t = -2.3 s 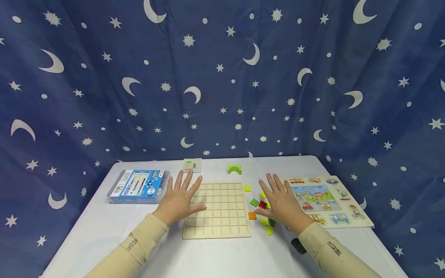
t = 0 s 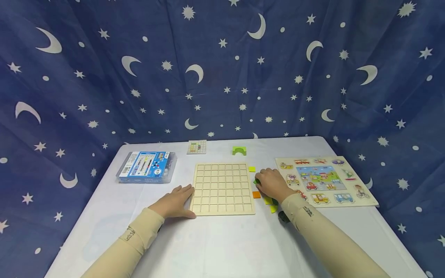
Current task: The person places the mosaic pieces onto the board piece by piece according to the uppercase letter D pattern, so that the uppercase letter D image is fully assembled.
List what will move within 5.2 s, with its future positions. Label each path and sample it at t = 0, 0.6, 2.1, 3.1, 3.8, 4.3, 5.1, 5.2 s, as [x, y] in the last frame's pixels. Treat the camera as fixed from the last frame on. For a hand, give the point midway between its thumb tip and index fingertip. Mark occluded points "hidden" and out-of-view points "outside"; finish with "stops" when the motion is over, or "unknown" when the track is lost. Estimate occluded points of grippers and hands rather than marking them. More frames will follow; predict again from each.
green square tile: [257, 181] [237, 174] [208, 175] stops
right hand: [256, 183] [236, 175] [207, 175] [220, 169] [275, 174] [272, 176] stops

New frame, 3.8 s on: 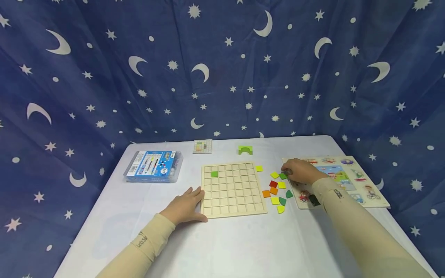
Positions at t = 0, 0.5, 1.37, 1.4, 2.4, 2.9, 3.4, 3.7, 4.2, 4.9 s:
green square tile: [283, 176] [282, 175] [282, 175] [282, 175] [253, 168] [227, 171] [223, 172] stops
right hand: [282, 174] [279, 176] [280, 177] [280, 177] [251, 169] [226, 171] [221, 173] stops

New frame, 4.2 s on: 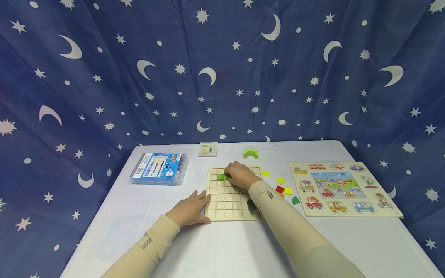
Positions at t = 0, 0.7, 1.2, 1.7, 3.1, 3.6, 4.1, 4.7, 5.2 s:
yellow square tile: [281, 180] [281, 180] [281, 180] hidden [272, 176] [241, 175] [233, 175] stops
right hand: [226, 176] [226, 175] [229, 175] [262, 174] [272, 178] [242, 175] [235, 176] [235, 176] [253, 174]

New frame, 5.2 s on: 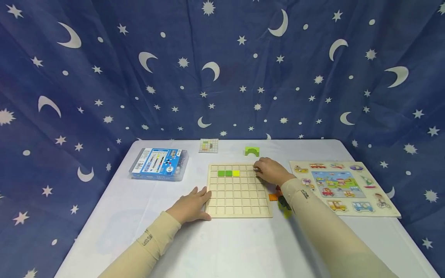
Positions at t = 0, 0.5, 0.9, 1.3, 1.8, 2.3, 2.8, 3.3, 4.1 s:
yellow square tile: [288, 190] [288, 190] [288, 189] [288, 189] [285, 186] [259, 182] [226, 181] [220, 180] [219, 180]
right hand: [254, 172] [283, 184] [287, 191] [288, 191] [284, 188] [259, 182] [227, 181] [220, 180] [222, 179]

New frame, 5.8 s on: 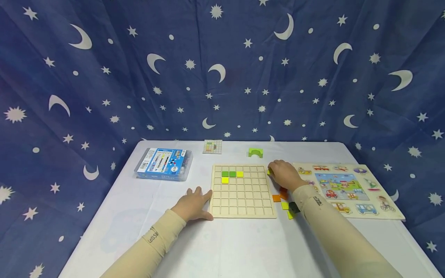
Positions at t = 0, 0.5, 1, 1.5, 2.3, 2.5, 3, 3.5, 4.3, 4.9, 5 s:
yellow square tile: [269, 172] [235, 183] [224, 186] stops
yellow square tile: [285, 205] [285, 205] [285, 205] [285, 205] [285, 205] [285, 205] [284, 207] [271, 203] [224, 194] stops
right hand: [268, 172] [235, 182] [223, 187] [225, 187] [276, 197] [282, 206] [283, 209] [269, 203] [224, 193] [230, 192] [236, 192]

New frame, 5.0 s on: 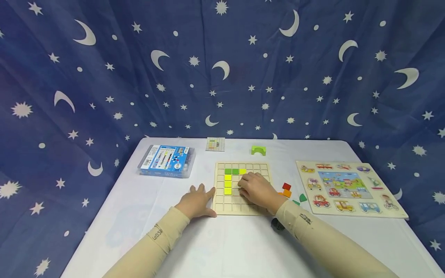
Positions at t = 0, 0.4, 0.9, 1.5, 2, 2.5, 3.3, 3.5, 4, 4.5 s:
orange square tile: [279, 196] [279, 196] [279, 197] [279, 197] [279, 197] [279, 197] [274, 194] [265, 194] [242, 197] [228, 199]
right hand: [240, 190] [271, 194] [276, 198] [277, 198] [277, 198] [277, 197] [271, 193] [263, 194] [240, 196] [226, 200]

